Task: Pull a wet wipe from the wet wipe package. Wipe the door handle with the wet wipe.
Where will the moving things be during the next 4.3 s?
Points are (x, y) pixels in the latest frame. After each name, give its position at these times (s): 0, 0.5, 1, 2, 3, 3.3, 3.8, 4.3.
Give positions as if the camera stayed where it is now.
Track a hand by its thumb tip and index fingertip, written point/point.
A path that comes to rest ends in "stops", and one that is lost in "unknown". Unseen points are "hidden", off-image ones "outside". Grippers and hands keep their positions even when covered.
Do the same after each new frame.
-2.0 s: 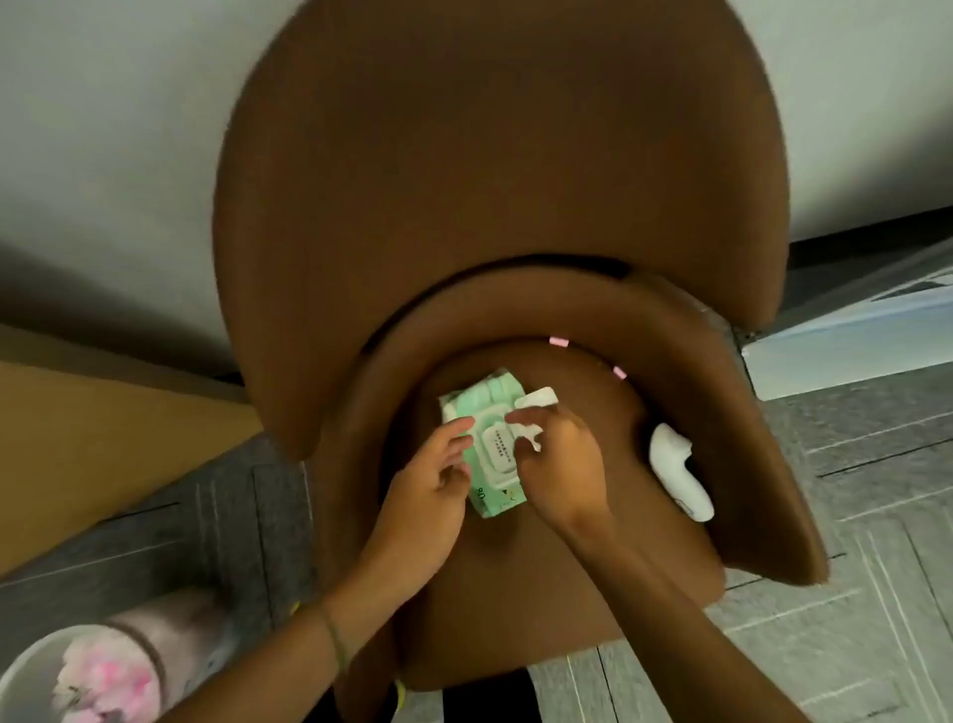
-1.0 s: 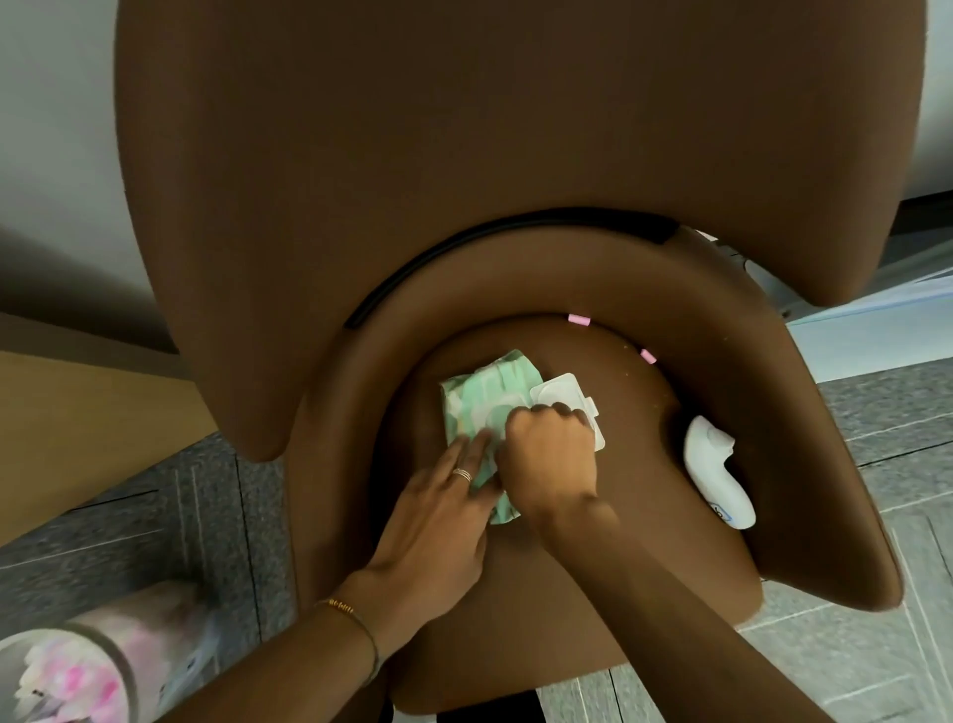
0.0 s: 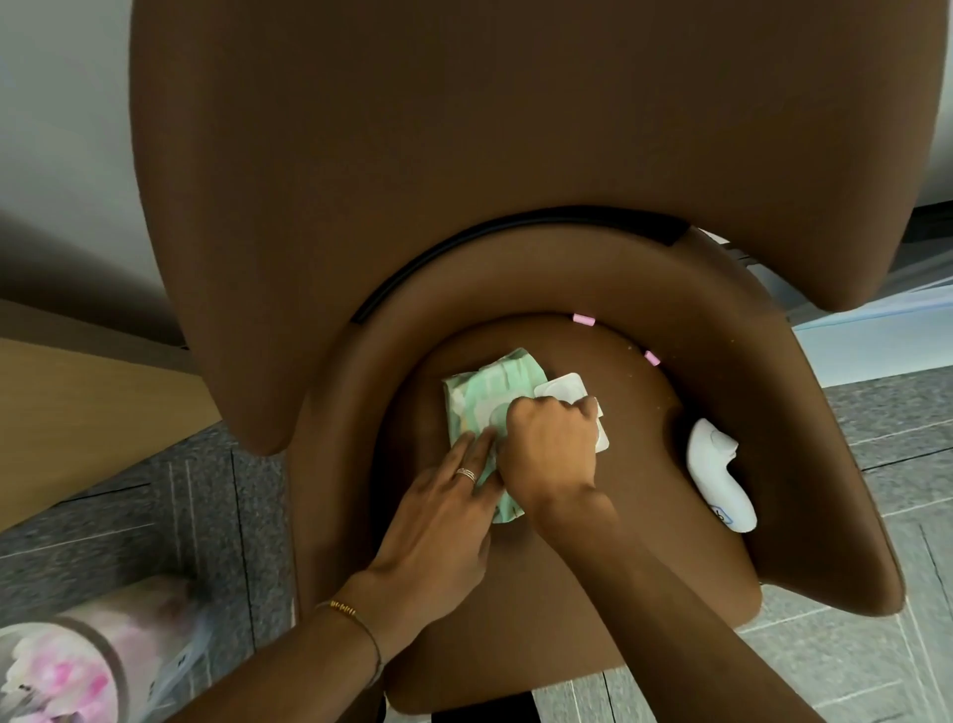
white wet wipe: hidden (521, 440) (487, 395) hidden hidden hidden hidden hidden
left hand: (492, 519)/(513, 456) (482, 508)/(513, 457) (397, 189)/(497, 296) unknown
right hand: (522, 434)/(525, 442) (530, 413)/(526, 432) (606, 325)/(553, 347) unknown

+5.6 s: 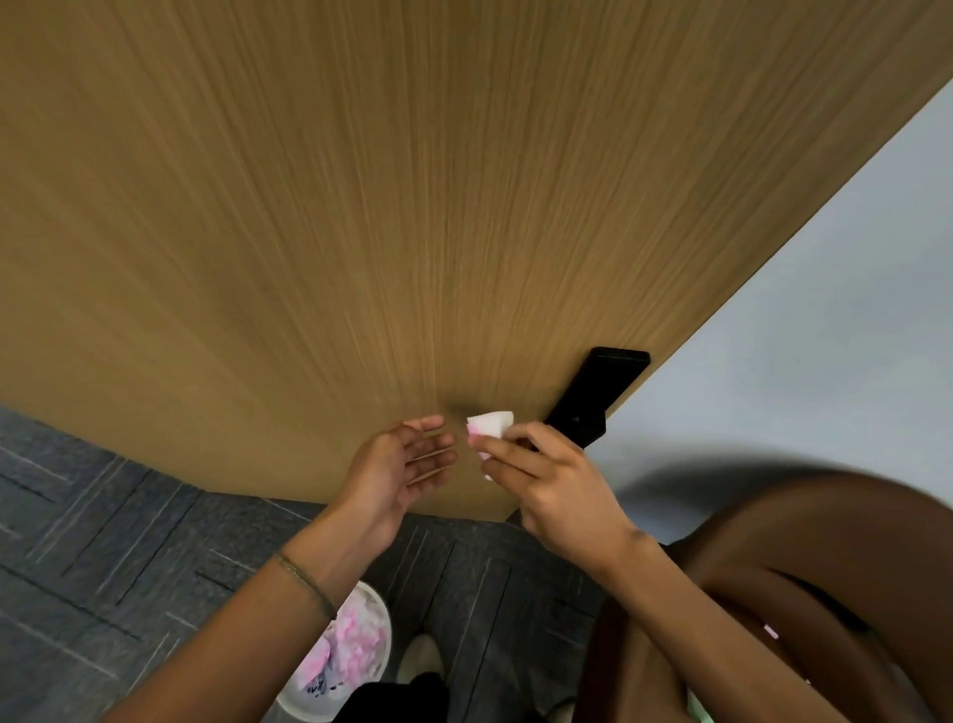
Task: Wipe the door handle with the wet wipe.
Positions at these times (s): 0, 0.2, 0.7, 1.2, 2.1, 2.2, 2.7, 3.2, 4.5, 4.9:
white wet wipe: (490, 431) (604, 425) (563, 426) (573, 396) (624, 401) (626, 392) (579, 429) (518, 429) (575, 455) (497, 447)
left hand: (414, 430)/(442, 426) (415, 438)/(442, 430) (569, 423)/(583, 410) (576, 390)/(573, 396) (539, 417)/(567, 405) (528, 418)/(564, 409) (441, 430)/(479, 419) (405, 441)/(443, 427) (379, 468)/(417, 459) (352, 479)/(387, 465)
right hand: (518, 479)/(488, 457) (611, 458)/(598, 444) (550, 425)/(569, 399) (627, 463)/(613, 444) (611, 406)/(632, 399) (616, 398)/(623, 390) (598, 450)/(588, 418) (539, 473)/(526, 434) (581, 444)/(576, 431) (493, 451)/(491, 434)

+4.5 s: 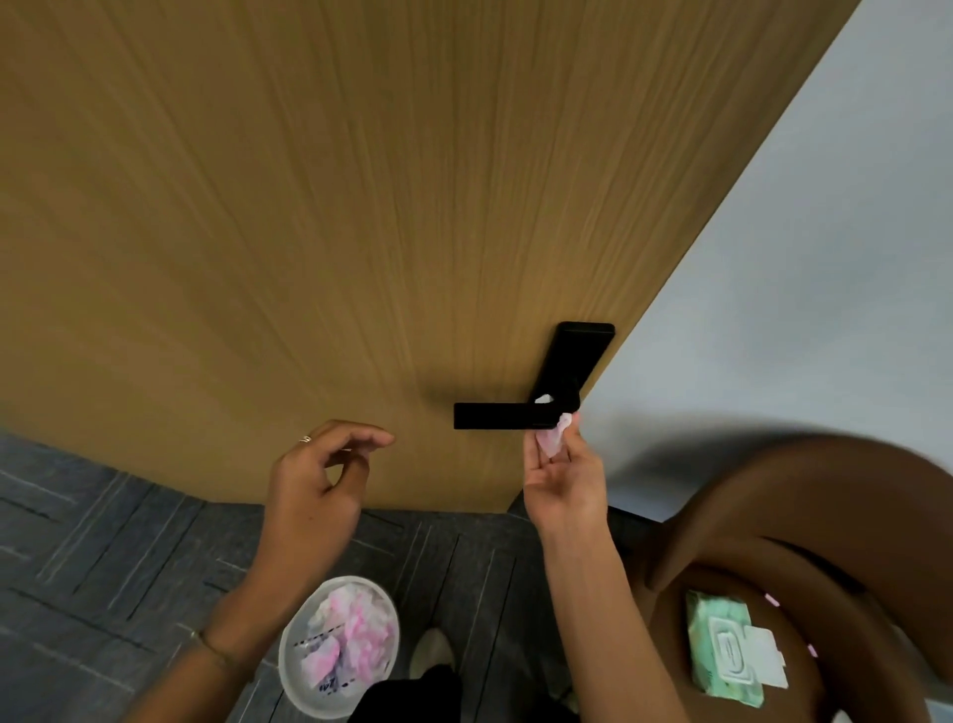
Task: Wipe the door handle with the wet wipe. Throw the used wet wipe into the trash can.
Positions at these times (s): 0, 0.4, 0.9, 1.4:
white wet wipe: (552, 432) (476, 429) (292, 545) (247, 710)
left hand: (358, 454)/(392, 441) (332, 467)/(364, 449) (317, 525)/(325, 515) (237, 722)/(251, 694)
right hand: (558, 421)/(553, 409) (472, 432)/(470, 417) (323, 551)/(316, 532) (337, 602)/(312, 630)

